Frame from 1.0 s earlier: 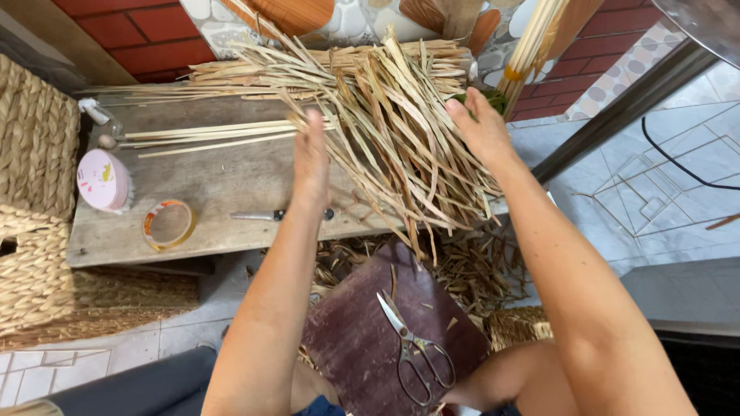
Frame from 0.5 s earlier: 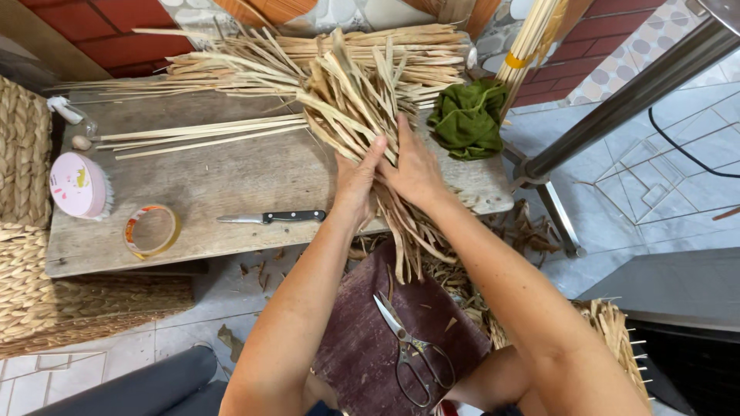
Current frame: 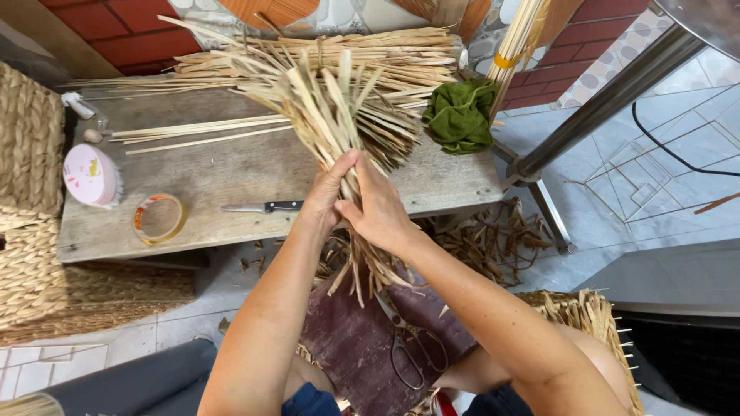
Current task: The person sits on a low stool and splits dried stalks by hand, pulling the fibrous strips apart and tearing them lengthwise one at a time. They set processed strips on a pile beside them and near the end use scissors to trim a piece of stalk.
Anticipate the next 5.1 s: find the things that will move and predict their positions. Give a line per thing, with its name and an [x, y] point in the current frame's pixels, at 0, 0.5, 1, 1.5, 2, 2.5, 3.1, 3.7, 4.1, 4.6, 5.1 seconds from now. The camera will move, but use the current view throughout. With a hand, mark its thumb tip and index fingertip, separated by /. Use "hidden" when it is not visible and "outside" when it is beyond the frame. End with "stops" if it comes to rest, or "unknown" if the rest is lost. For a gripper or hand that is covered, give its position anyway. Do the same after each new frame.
large bundle of dried stalks: [341, 168] [289, 223] [239, 267] [130, 267] [90, 289] outside outside outside outside stops
small bundle of short dried stalks: [385, 129] [385, 129] [385, 129] [302, 144] [283, 114] outside stops
metal scissors: [405, 333] [405, 333] [405, 333] [405, 333] [405, 333] [403, 330] [542, 371] outside outside outside outside
left hand: [354, 152]/[354, 148] [311, 195]/[323, 191] [262, 226]/[297, 216] [184, 248]/[247, 203] [204, 261]/[246, 217] [233, 391]/[263, 328] outside/[365, 389] outside outside outside outside
right hand: [342, 200]/[358, 150] [349, 206]/[341, 177] [335, 185]/[341, 125] [323, 143]/[332, 120] [367, 102]/[377, 91] [406, 405]/[412, 367] outside outside outside outside outside

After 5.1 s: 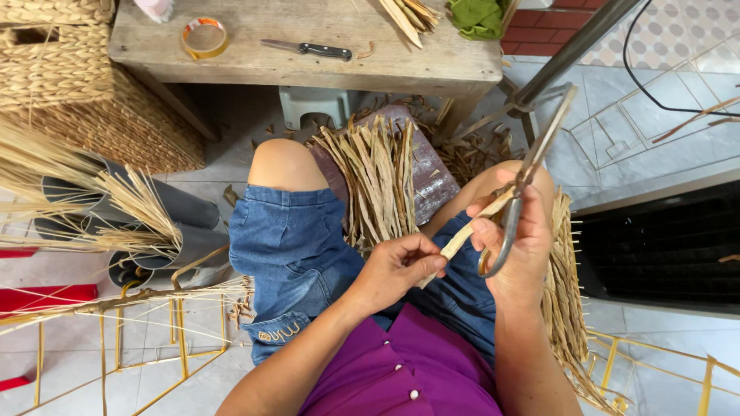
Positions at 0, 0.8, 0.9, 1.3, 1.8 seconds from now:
metal scissors: [523, 185] [472, 213] [478, 212] [477, 228] [422, 276]
single pale dried stalk: [460, 238] [427, 271] [427, 268] [408, 245] [408, 247]
left hand: [441, 261]/[440, 263] [435, 263]/[436, 263] [433, 266]/[434, 269] [405, 243]/[408, 243] [401, 242]/[404, 238]
right hand: [474, 219]/[503, 178] [436, 241]/[455, 203] [442, 233]/[461, 198] [449, 253]/[466, 201] [409, 301]/[423, 235]

